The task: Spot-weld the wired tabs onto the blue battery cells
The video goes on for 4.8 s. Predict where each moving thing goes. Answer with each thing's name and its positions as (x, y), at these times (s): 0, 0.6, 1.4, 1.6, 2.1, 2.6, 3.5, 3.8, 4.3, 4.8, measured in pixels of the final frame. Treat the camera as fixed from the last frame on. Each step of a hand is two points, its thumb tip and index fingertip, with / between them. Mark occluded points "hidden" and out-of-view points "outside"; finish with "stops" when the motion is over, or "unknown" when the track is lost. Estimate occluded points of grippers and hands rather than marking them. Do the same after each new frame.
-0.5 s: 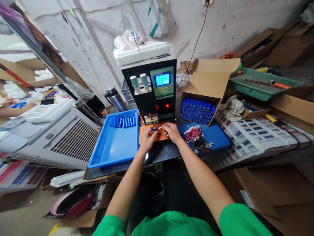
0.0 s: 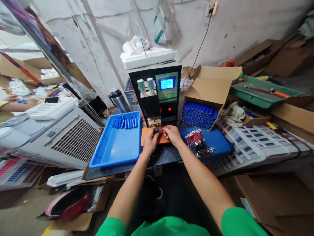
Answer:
blue battery cell: (156, 130) (156, 131) (156, 131) (156, 131) (156, 132) (157, 132) (189, 116) (212, 109) (211, 109) (213, 111)
right hand: (162, 127)/(164, 131) (158, 127)/(159, 130) (157, 127)/(159, 129) (157, 127)/(158, 129) (156, 127)/(159, 130) (160, 129)/(161, 132) (191, 120)/(189, 115) (212, 112)/(213, 105) (210, 111)/(212, 107) (211, 114)/(213, 109)

